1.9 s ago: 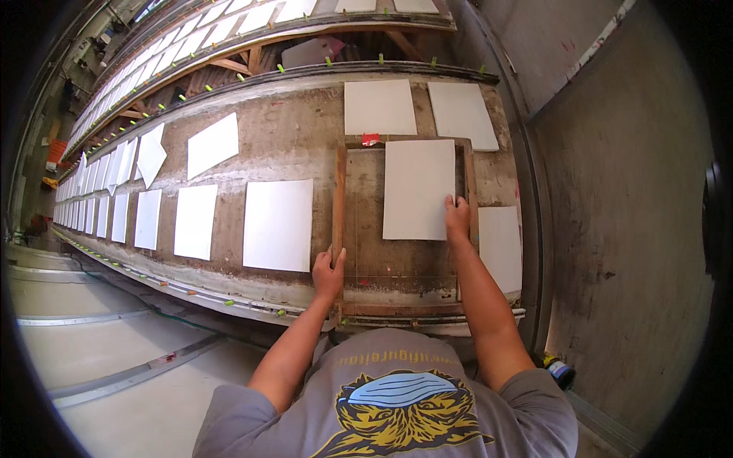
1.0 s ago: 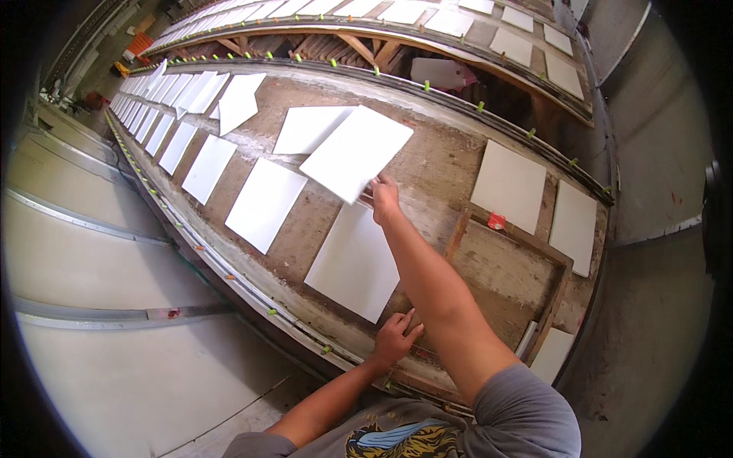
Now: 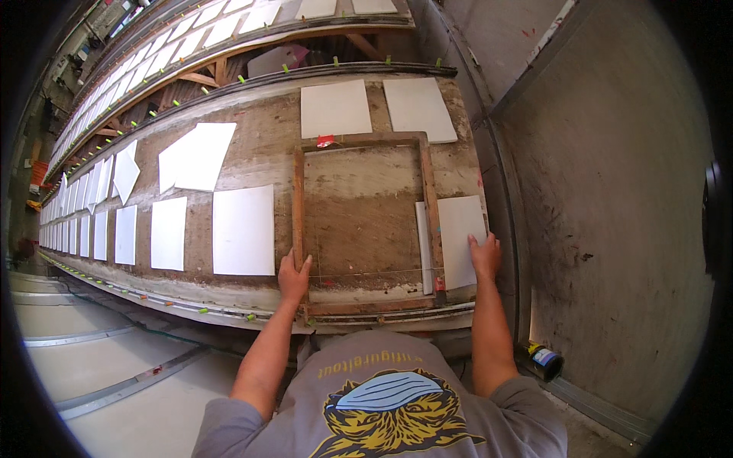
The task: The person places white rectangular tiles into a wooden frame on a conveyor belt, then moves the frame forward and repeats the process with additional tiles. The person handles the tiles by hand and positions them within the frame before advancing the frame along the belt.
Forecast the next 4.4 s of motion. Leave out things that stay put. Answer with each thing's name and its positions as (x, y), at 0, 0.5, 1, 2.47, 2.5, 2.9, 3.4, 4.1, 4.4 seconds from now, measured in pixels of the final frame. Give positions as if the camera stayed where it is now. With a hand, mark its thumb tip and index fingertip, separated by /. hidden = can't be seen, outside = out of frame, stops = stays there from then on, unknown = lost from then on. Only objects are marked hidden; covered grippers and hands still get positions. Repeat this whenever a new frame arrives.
white rectangular tile: (454, 243) (486, 231) (455, 231) (366, 222) (365, 222) (395, 218) (371, 220) stops
right hand: (471, 238)/(492, 236) (509, 227)/(527, 230) (463, 226)/(452, 235) (396, 213)/(410, 207) (396, 212)/(410, 206) (368, 181)/(380, 181) (392, 218)/(419, 212) (397, 228)/(414, 213) (405, 224)/(410, 222)

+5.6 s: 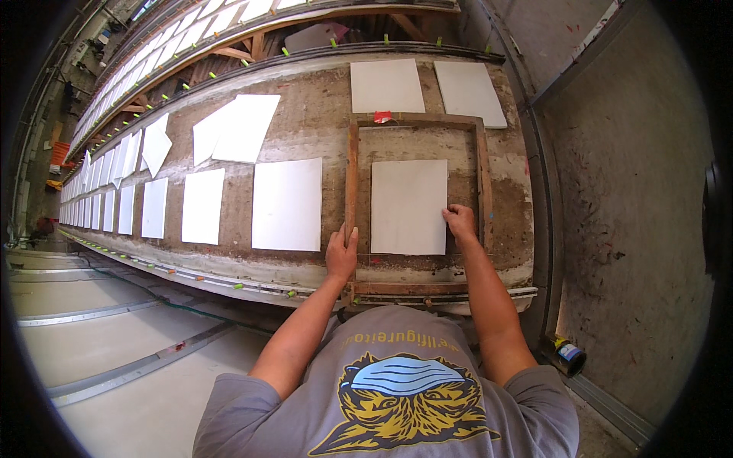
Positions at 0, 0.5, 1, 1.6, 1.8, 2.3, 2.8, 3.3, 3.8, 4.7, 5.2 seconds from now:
left hand: (357, 232)/(345, 224) (356, 231)/(346, 223) (356, 231)/(347, 226) (356, 230)/(346, 225) (356, 231)/(347, 227) (355, 231)/(348, 228) (356, 231)/(346, 223) (356, 232)/(345, 223) (374, 224)/(354, 203) (411, 217)/(401, 194) (405, 214)/(396, 195)
right hand: (442, 211)/(446, 208) (443, 212)/(446, 210) (442, 211)/(446, 209) (442, 212)/(448, 212) (440, 212)/(450, 215) (439, 213)/(448, 213) (440, 213)/(450, 215) (441, 214)/(451, 216) (440, 216)/(454, 214) (416, 169)/(432, 147) (411, 176)/(421, 152)

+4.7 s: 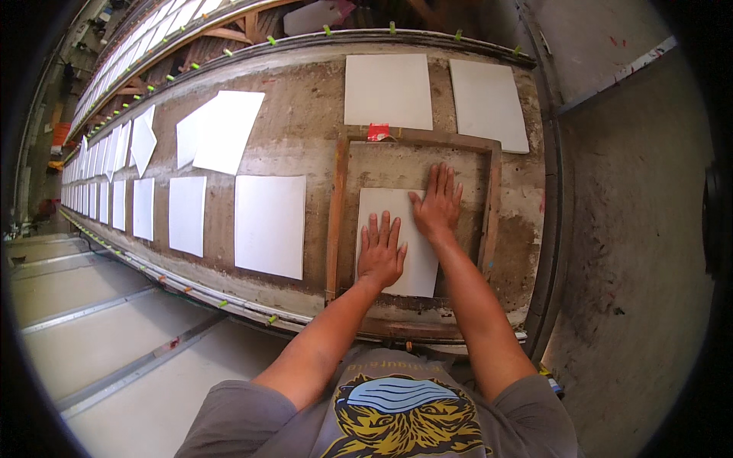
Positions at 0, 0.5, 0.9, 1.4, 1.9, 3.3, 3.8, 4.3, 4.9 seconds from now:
wooden frame with red tape: (412, 231) (412, 231) (412, 231) (412, 231) (412, 231) (417, 228) (467, 224) (492, 238) (498, 238)
left hand: (403, 246)/(395, 218) (396, 244)/(389, 221) (410, 255)/(377, 225) (409, 255)/(373, 222) (409, 254)/(376, 223) (338, 246)/(327, 240) (380, 250)/(365, 241) (429, 262)/(412, 255) (440, 263)/(424, 256)
right hand: (414, 191)/(436, 166) (408, 199)/(422, 171) (372, 204)/(372, 175) (365, 208)/(366, 178) (398, 199)/(410, 167) (494, 243)/(517, 221) (543, 253)/(565, 230) (548, 255)/(563, 234) (546, 255)/(560, 236)

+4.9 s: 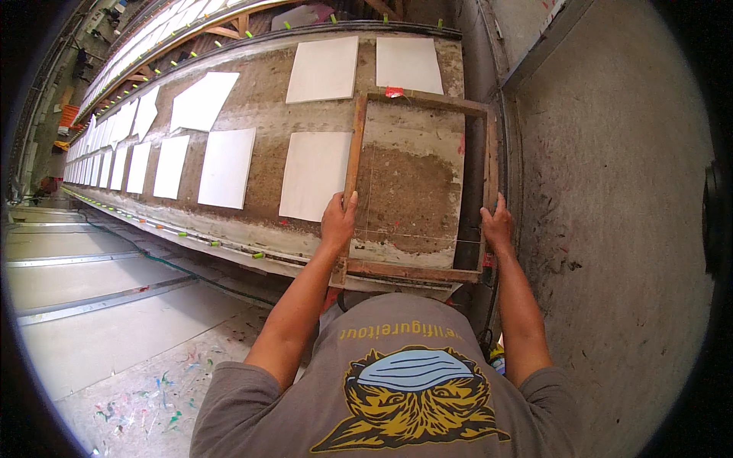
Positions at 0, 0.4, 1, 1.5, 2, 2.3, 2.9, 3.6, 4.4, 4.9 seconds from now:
wooden frame with red tape: (420, 183) (423, 179) (427, 182) (426, 183) (428, 180) (428, 180) (429, 180) (423, 156) (344, 169) (321, 183)
left hand: (354, 196)/(346, 195) (361, 193)/(349, 190) (365, 203)/(351, 196) (363, 202)/(349, 195) (366, 201)/(353, 194) (367, 202)/(355, 194) (370, 202)/(358, 194) (358, 198)/(339, 191) (303, 241)/(289, 234) (304, 257)/(290, 258)
right hand: (483, 209)/(500, 193) (485, 205)/(502, 189) (487, 209)/(503, 193) (486, 207)/(503, 189) (488, 207)/(506, 188) (487, 207)/(504, 190) (489, 209)/(507, 189) (490, 184)/(497, 178) (432, 149)/(436, 141) (392, 140)/(398, 134)

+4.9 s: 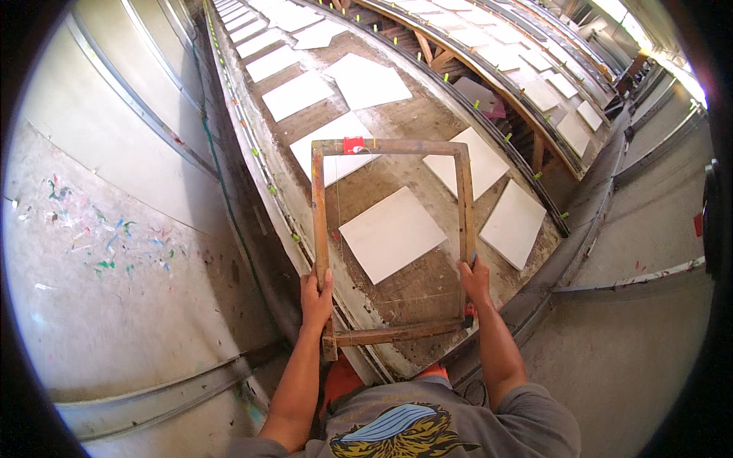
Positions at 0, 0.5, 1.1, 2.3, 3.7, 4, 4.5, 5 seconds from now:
wooden frame with red tape: (392, 240) (388, 241) (391, 237) (406, 216) (441, 189) (437, 199) (435, 199) (446, 186)
left hand: (330, 274)/(317, 261) (330, 286)/(313, 276) (345, 299)/(322, 288) (374, 295)/(387, 295) (449, 271)/(448, 266) (442, 280)/(443, 275) (443, 277)/(443, 269) (456, 270)/(457, 263)
right hand: (462, 262)/(468, 262) (458, 249)/(462, 244) (464, 235)/(470, 225) (519, 211)/(525, 210) (504, 163)/(507, 179) (506, 166)/(511, 181) (503, 158)/(511, 173) (502, 144)/(510, 157)

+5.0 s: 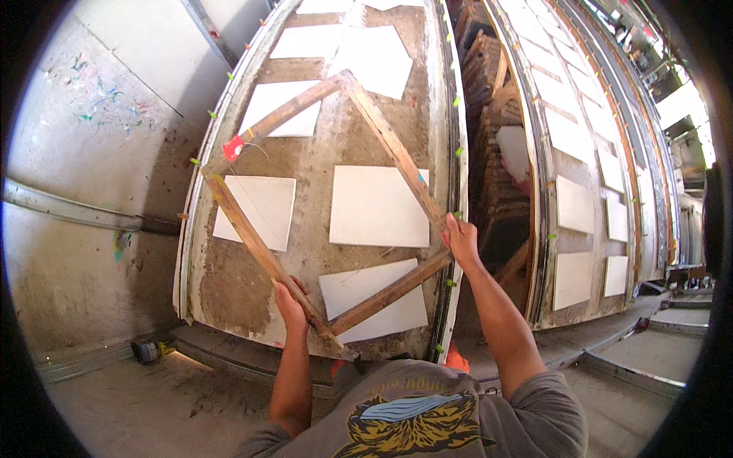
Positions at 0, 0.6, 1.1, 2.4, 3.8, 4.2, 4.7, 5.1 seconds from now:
wooden frame with red tape: (330, 206) (364, 214) (356, 244) (348, 278) (348, 280) (350, 278) (353, 274) (346, 277)
white rectangular tile: (373, 300) (373, 300) (373, 300) (373, 300) (339, 269) (319, 266) (327, 294) (339, 284)
left hand: (275, 283)/(292, 280) (302, 294)/(319, 290) (313, 326)/(329, 316) (358, 346)/(363, 342) (361, 349)/(368, 345) (361, 345)/(366, 341) (361, 341)/(371, 338) (355, 343)/(371, 339)
right hand: (448, 214)/(449, 236) (472, 209)/(472, 230) (464, 203)/(464, 221) (422, 202)/(434, 209) (342, 243)/(343, 231) (320, 218)/(311, 205) (298, 254)/(291, 242) (311, 243)/(308, 232)

